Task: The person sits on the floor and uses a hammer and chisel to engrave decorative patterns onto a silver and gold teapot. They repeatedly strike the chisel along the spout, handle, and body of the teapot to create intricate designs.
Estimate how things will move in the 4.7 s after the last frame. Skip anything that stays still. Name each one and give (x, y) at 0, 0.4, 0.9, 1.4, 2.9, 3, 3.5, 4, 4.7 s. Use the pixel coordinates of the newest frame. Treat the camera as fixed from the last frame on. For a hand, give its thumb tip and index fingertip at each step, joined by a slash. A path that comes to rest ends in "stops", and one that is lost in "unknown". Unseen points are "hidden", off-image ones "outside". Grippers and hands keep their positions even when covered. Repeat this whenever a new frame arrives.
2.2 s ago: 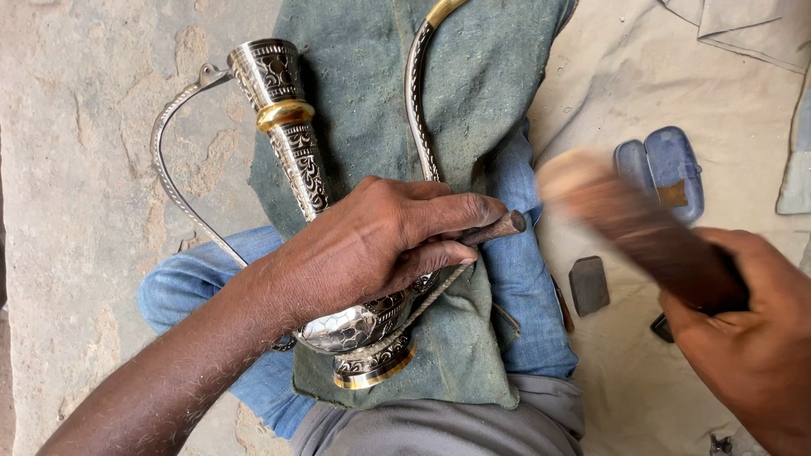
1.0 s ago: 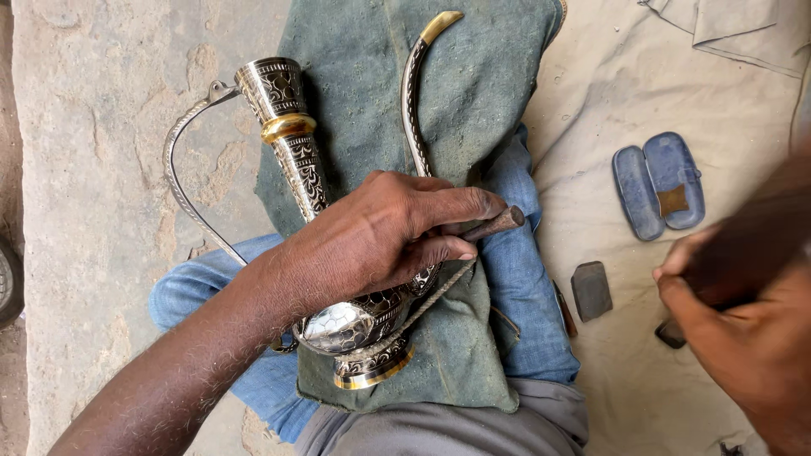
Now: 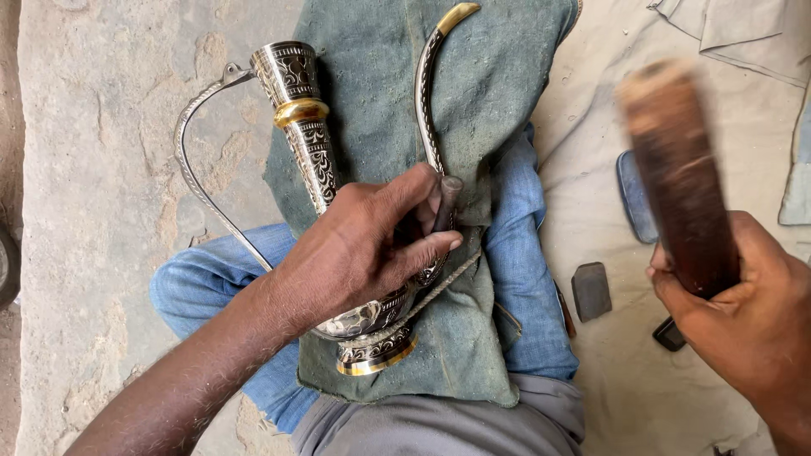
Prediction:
small metal chisel: (445, 209) (462, 215) (462, 216) (467, 215) (478, 226) (478, 228) (484, 228) (395, 154) (478, 198)
wooden mallet stick: (682, 190) (608, 221) (604, 228) (649, 203) (741, 193) (615, 241) (747, 226) (611, 292) (634, 221)
left hand: (454, 245)/(433, 212) (461, 253)/(447, 218) (465, 253)/(460, 212) (464, 254)/(465, 212) (472, 257)/(494, 218) (471, 259)/(490, 222) (473, 259)/(495, 220) (415, 209)/(399, 178) (469, 242)/(497, 181)
right hand: (657, 273)/(670, 239) (673, 270)/(680, 218) (672, 271)/(680, 222) (668, 268)/(674, 229) (663, 282)/(676, 244) (665, 284)/(673, 245) (653, 282)/(673, 261) (598, 306)/(589, 284) (612, 301)/(621, 250)

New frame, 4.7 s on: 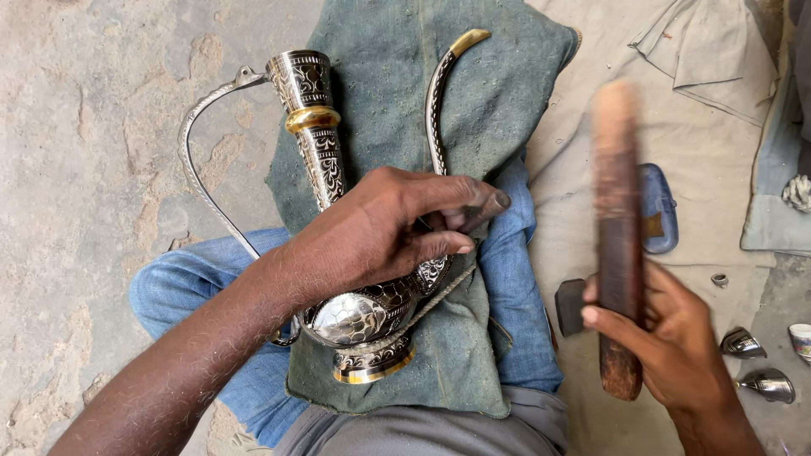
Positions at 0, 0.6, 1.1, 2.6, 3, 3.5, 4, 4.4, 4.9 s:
small metal chisel: (483, 212) (493, 235) (506, 231) (504, 246) (512, 248) (512, 252) stops
wooden mallet stick: (618, 241) (728, 350) (735, 308) (613, 306) (735, 351) (763, 422) (778, 417) (746, 447) (601, 345)
left hand: (472, 253)/(501, 196) (478, 262)/(511, 223) (485, 259)/(515, 211) (480, 274)/(526, 231) (482, 275)/(531, 237) (484, 273)/(536, 240) (485, 276)/(540, 244) (485, 277)/(543, 245) (502, 267)/(549, 244)
right hand: (597, 316)/(605, 267) (645, 336)/(673, 319) (624, 357)/(653, 304) (599, 383)/(630, 360) (594, 351)/(640, 313) (616, 404)/(643, 385) (611, 409)/(642, 400) (629, 410)/(658, 409) (572, 402)/(601, 362)

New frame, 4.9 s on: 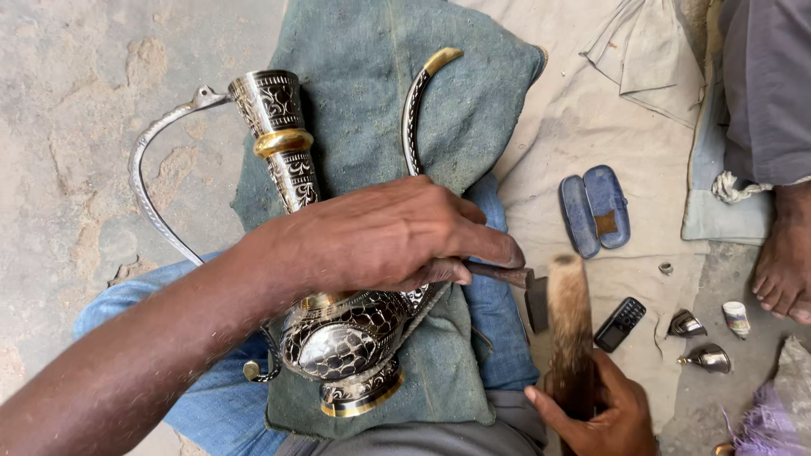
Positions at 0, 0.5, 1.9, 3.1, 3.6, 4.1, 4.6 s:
small metal chisel: (498, 272) (465, 210) (474, 228) (485, 239) (488, 241) (490, 244) (465, 200)
wooden mallet stick: (570, 339) (673, 250) (583, 247) (697, 254) (701, 272) (670, 275) (643, 197)
left hand: (487, 286)/(530, 261) (463, 249)/(450, 212) (466, 258)/(486, 208) (469, 267)/(494, 221) (472, 268)/(499, 226) (474, 268)/(501, 229) (463, 240)/(452, 205)
right hand: (547, 396)/(571, 355) (598, 326)/(619, 290) (630, 294)/(640, 261) (629, 301)/(651, 279) (624, 293)/(641, 272) (624, 297)/(644, 283) (633, 272)/(649, 241)

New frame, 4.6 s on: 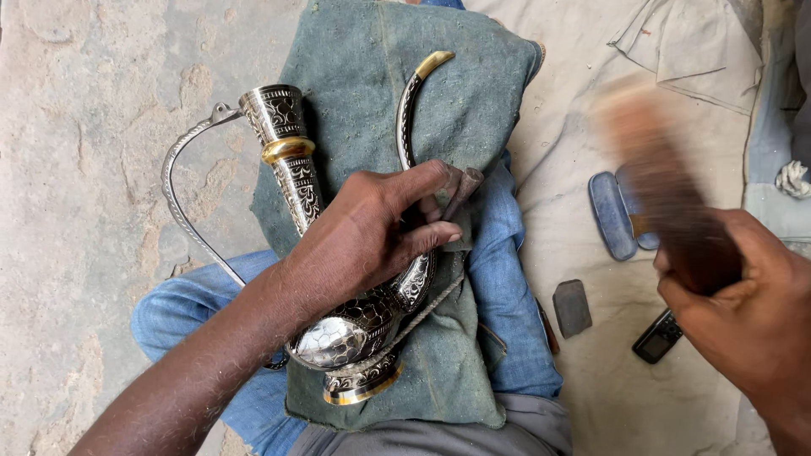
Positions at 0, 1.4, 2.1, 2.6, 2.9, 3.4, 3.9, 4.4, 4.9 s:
engraved silver and gold teapot: (326, 270) (326, 270) (326, 270) (326, 270) (326, 270) (326, 270) (326, 270) (332, 270) (389, 278)
small metal chisel: (460, 196) (471, 222) (442, 235) (435, 232) (434, 228) (172, 241) (217, 329) (273, 273) (325, 239)
wooden mallet stick: (668, 190) (731, 180) (694, 200) (711, 160) (748, 205) (574, 291) (560, 306) (505, 378) (505, 378)
left hand: (459, 236)/(447, 202) (462, 256)/(481, 208) (448, 271)/(443, 234) (436, 268)/(436, 225) (434, 264)/(421, 242) (197, 256)/(194, 249) (230, 336)/(222, 320) (283, 284)/(300, 271) (331, 254)/(338, 234)
right hand: (660, 272)/(675, 238) (651, 273)/(657, 242) (637, 278)/(647, 247) (643, 237)/(638, 189) (644, 217)/(649, 155) (552, 323)/(559, 296) (537, 326)/(549, 305) (489, 275)/(481, 254) (501, 277)/(488, 269)

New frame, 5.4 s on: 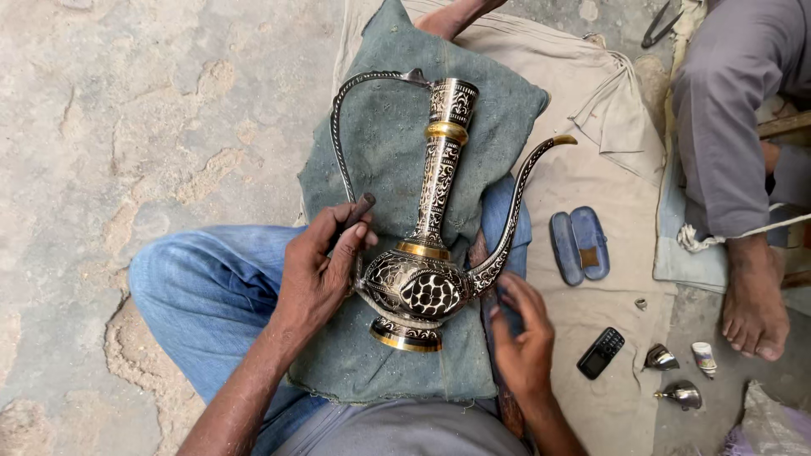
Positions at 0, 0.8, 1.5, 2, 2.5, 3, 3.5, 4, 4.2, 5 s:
engraved silver and gold teapot: (426, 241) (429, 235) (449, 246) stops
small metal chisel: (355, 215) (365, 215) (353, 179) (462, 172) (479, 188) (482, 188) (481, 184) (478, 184) (480, 184) (462, 192)
wooden mallet stick: (498, 348) (529, 330) (528, 326) (664, 247) (696, 163) (628, 193) (632, 178) (632, 184) (733, 155) (684, 119)
left hand: (362, 228)/(368, 211) (377, 219)/(377, 201) (361, 203)/(377, 169) (461, 206)/(471, 177) (472, 223)/(484, 176) (478, 221)/(489, 176) (475, 217)/(486, 170) (474, 220)/(484, 170) (472, 220)/(482, 171) (456, 224)/(467, 174)
right hand: (493, 308)/(502, 273) (523, 321)/(521, 297) (517, 329)/(513, 304) (590, 322)/(606, 271) (658, 279)/(666, 241) (694, 256)/(692, 221) (697, 244)/(701, 228) (693, 235)/(697, 218) (681, 236)/(693, 224) (672, 245)/(664, 193)

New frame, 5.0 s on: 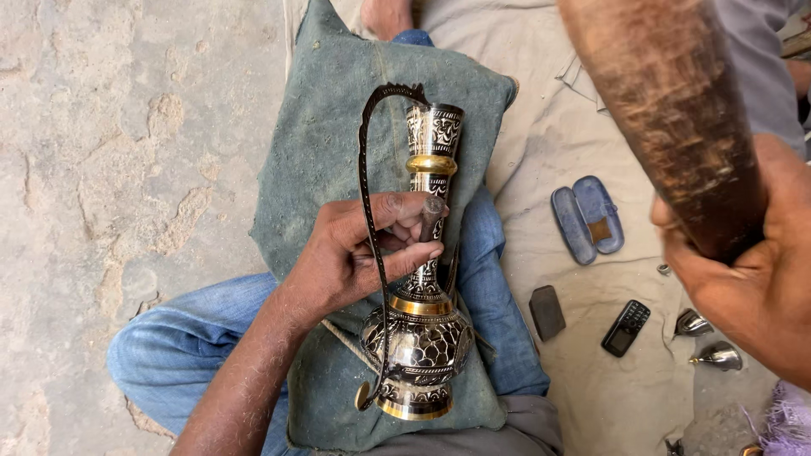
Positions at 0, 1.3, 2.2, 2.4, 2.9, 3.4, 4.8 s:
small metal chisel: (431, 222) (428, 219) (437, 215) (326, 199) (347, 234) (427, 218) (461, 225)
wooden mallet stick: (678, 114) (656, 127) (591, 174) (587, 207) (558, 238) (535, 263) (676, 195)
left hand: (431, 257)/(431, 201) (433, 256)/(431, 205) (435, 254)/(436, 211) (359, 227)/(349, 199) (345, 263)/(364, 226) (435, 250)/(443, 207) (449, 259)/(469, 205)
right hand: (684, 242)/(668, 182) (677, 227)/(677, 183) (676, 226)/(665, 175) (586, 268)/(595, 236) (523, 300)/(516, 268) (516, 279)/(533, 268) (704, 261)/(702, 214)

